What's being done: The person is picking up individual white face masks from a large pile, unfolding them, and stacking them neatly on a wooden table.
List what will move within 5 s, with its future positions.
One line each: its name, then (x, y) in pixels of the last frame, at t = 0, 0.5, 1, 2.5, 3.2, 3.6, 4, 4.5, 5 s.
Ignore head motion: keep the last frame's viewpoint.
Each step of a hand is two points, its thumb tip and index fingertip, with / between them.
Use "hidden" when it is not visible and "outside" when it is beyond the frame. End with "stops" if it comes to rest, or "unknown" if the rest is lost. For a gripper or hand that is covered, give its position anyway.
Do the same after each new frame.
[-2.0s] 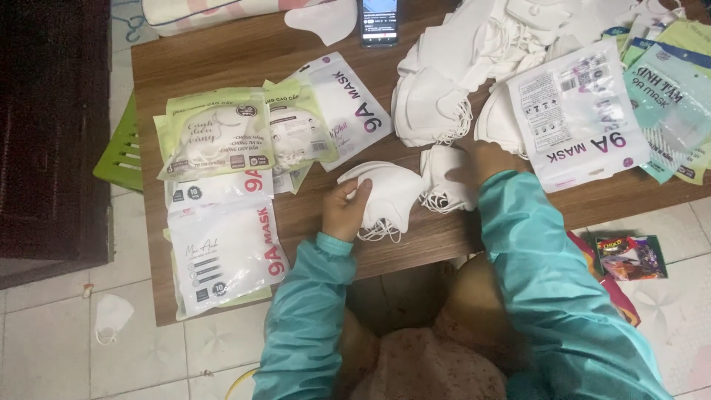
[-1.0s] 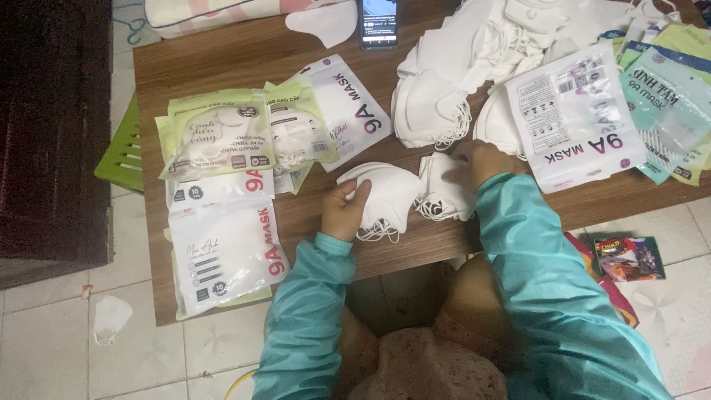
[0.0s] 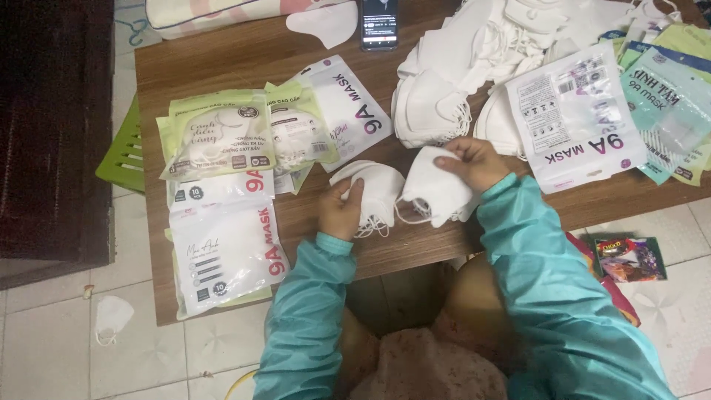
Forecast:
stack of white face masks: (373, 192) (378, 201) (385, 198) (378, 195) (380, 202) (383, 205) (384, 197) (384, 198) (373, 192)
white face mask: (435, 183) (405, 214) (388, 200) hidden hidden hidden hidden hidden hidden
white face mask: hidden hidden hidden (443, 173) (405, 212) (400, 211) (387, 198) hidden hidden
left hand: (353, 181)/(358, 180) (375, 186)/(381, 189) (369, 185)/(373, 185) (362, 183)/(365, 181) (376, 188)/(382, 191) (375, 188)/(380, 189) (364, 183)/(369, 181) (364, 183)/(371, 183) (355, 180)/(358, 178)
right hand: (438, 160)/(441, 155) (401, 191)/(400, 183) (421, 171)/(421, 163) (455, 147)/(453, 137) (401, 188)/(402, 180) (400, 183)/(401, 179) (446, 182)/(452, 158) (449, 172)/(448, 152) (436, 160)/(443, 149)

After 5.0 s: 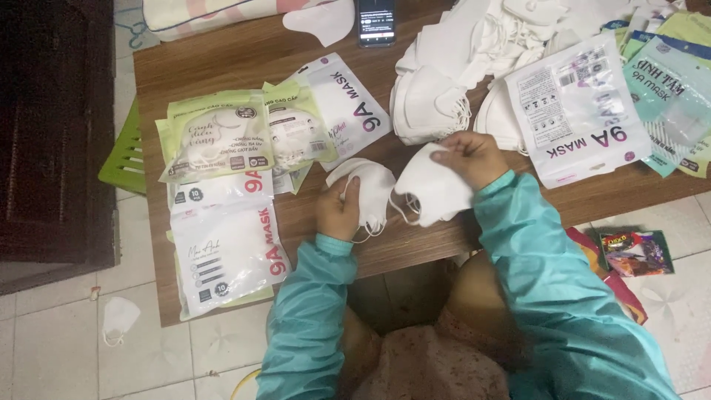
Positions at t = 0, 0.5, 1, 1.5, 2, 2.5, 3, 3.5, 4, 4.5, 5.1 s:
stack of white face masks: (370, 191) (379, 204) (386, 201) (384, 199) (386, 200) (389, 199) (386, 208) (394, 207) stops
white face mask: (433, 184) (402, 215) (391, 204) hidden hidden hidden hidden hidden hidden hidden hidden
white face mask: hidden hidden hidden (440, 184) (451, 169) (449, 147) (406, 213) (398, 207) hidden hidden hidden
white face mask: hidden hidden hidden hidden hidden hidden (461, 165) (461, 165) (449, 172) (450, 163) (452, 164)
left hand: (352, 179)/(356, 177) (377, 189)/(381, 191) (371, 189)/(373, 186) (368, 187)/(373, 184) (369, 188)/(370, 184) (367, 189)/(370, 168) (384, 191)/(384, 189) (373, 188)/(375, 189) stops
right hand: (433, 158)/(440, 147) (398, 191)/(397, 183) (409, 170)/(412, 167) (443, 179)/(448, 157) (469, 151)/(467, 139) (461, 132)/(466, 123) (404, 196)/(406, 191) (457, 159)/(458, 141) (456, 164)/(460, 149) (459, 148)/(455, 134) (465, 143)/(461, 136)

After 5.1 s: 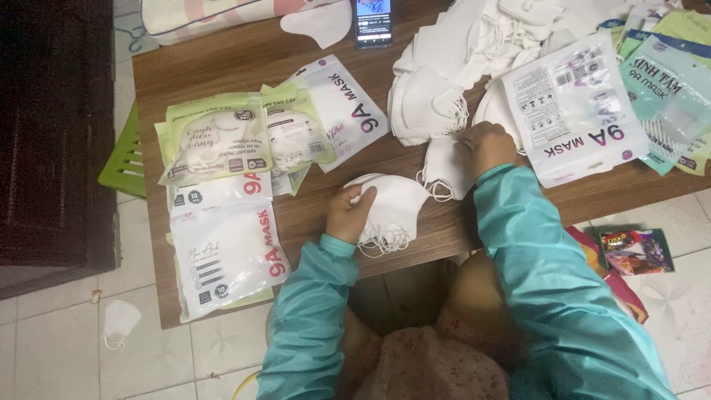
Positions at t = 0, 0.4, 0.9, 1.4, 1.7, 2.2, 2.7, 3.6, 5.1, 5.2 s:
stack of white face masks: (391, 206) (389, 205) (386, 209) (396, 210) (397, 207) (392, 204) (384, 206) (383, 196) (450, 175) (450, 175)
white face mask: (448, 163) (444, 159) (410, 205) (406, 207) hidden hidden hidden hidden hidden hidden
white face mask: hidden hidden (460, 153) (460, 153) (443, 163) (443, 163) (425, 191) (385, 187) hidden hidden
left hand: (369, 188)/(373, 190) (370, 186)/(371, 189) (373, 188)/(377, 191) (377, 191)/(379, 193) (373, 188)/(377, 190) (371, 184)/(372, 184) (368, 183)/(376, 181) (356, 179)/(357, 174) (355, 189)/(349, 176) (357, 190)/(355, 179)
right hand: (462, 142)/(459, 135) (465, 132)/(466, 124) (408, 181)/(406, 176) (409, 174)/(407, 170) (447, 160)/(455, 136) (457, 154)/(459, 145) (425, 167)/(427, 160) (418, 144)/(409, 148) (485, 155)/(472, 144) (475, 151)/(468, 133)

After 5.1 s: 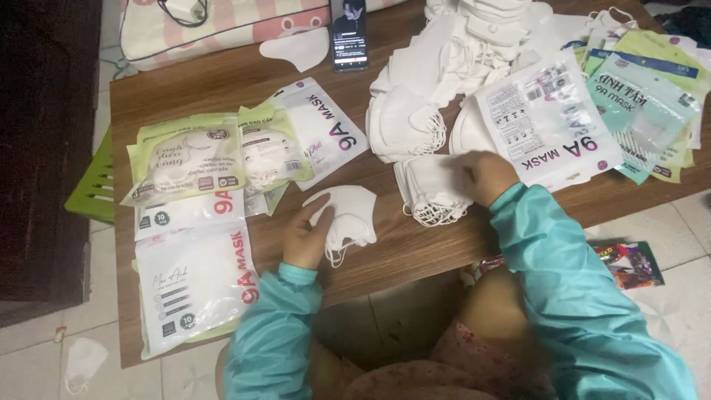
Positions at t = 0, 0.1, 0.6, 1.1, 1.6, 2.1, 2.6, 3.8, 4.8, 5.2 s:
small stack of white face masks: (349, 216) (355, 217) (369, 218) (365, 216) (369, 217) (382, 218) (373, 217) (375, 219) (364, 223) (373, 221)
white face mask: (439, 179) (439, 179) (434, 182) (436, 181) (389, 212) (386, 215) hidden hidden hidden hidden
white face mask: hidden hidden hidden hidden hidden hidden (425, 177) (424, 177) (394, 209) (386, 219)
left hand: (334, 209)/(327, 196) (336, 210)/(333, 199) (356, 225)/(350, 199) (356, 207)/(355, 196) (369, 196)/(369, 196) (365, 196)/(365, 196) (356, 199)/(354, 197) (352, 196)/(355, 199) (355, 193)/(353, 197) (356, 195)/(363, 198)
right hand: (462, 174)/(449, 164) (452, 170)/(444, 153) (434, 188)/(443, 152) (448, 162)/(447, 150) (390, 188)/(388, 183) (398, 187)/(395, 181) (427, 181)/(433, 145) (432, 174)/(431, 154) (392, 187)/(393, 178) (379, 201)/(380, 193)

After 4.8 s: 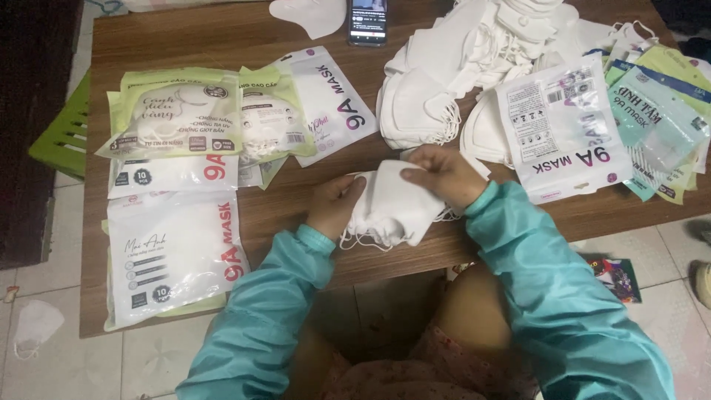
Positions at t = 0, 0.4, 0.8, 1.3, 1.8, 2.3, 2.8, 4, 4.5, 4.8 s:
small stack of white face masks: (370, 211) (380, 211) (384, 211) (384, 209) (383, 208) (384, 208) (383, 208) (372, 211) (376, 207) (376, 205)
white face mask: (404, 200) (393, 210) (389, 210) hidden hidden hidden hidden hidden hidden hidden
white face mask: hidden hidden hidden (431, 172) (436, 177) (431, 172) (434, 175) (400, 200) (382, 204) (378, 202)
right hand: (405, 177)/(407, 168) (388, 190)/(390, 182) (394, 185)/(392, 175) (437, 173)/(439, 143) (442, 154)/(438, 144) (431, 176)/(435, 151) (438, 168)/(437, 156) (402, 175)/(402, 166) (382, 184)/(389, 165) (374, 196)/(377, 170)

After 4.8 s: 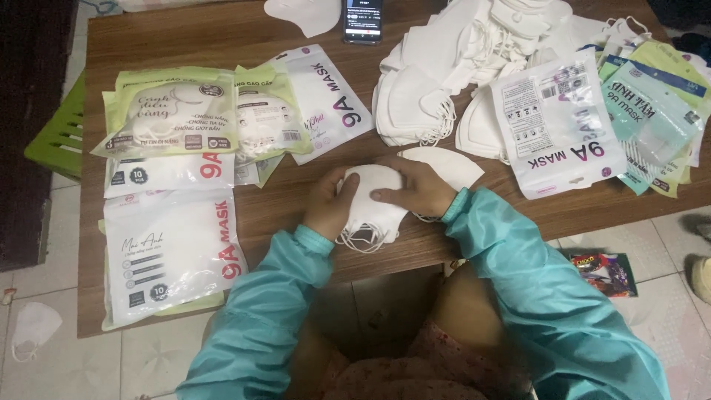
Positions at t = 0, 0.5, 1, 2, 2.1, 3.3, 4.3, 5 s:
white face mask: (450, 167) (450, 167) (450, 167) (430, 175) (434, 173) (431, 175) (413, 209) (391, 203)
left hand: (356, 178)/(360, 172) (364, 196)/(373, 185) (363, 193)/(370, 183) (367, 188)/(366, 184) (366, 189)/(365, 184) (366, 186)/(362, 185) (375, 185)/(372, 188) (364, 184)/(361, 186)
right hand: (372, 195)/(374, 168) (396, 181)/(395, 160) (433, 171)/(439, 139) (425, 165)/(429, 142) (432, 161)/(436, 140) (429, 173)/(435, 146) (396, 186)/(395, 174) (430, 176)/(436, 143)

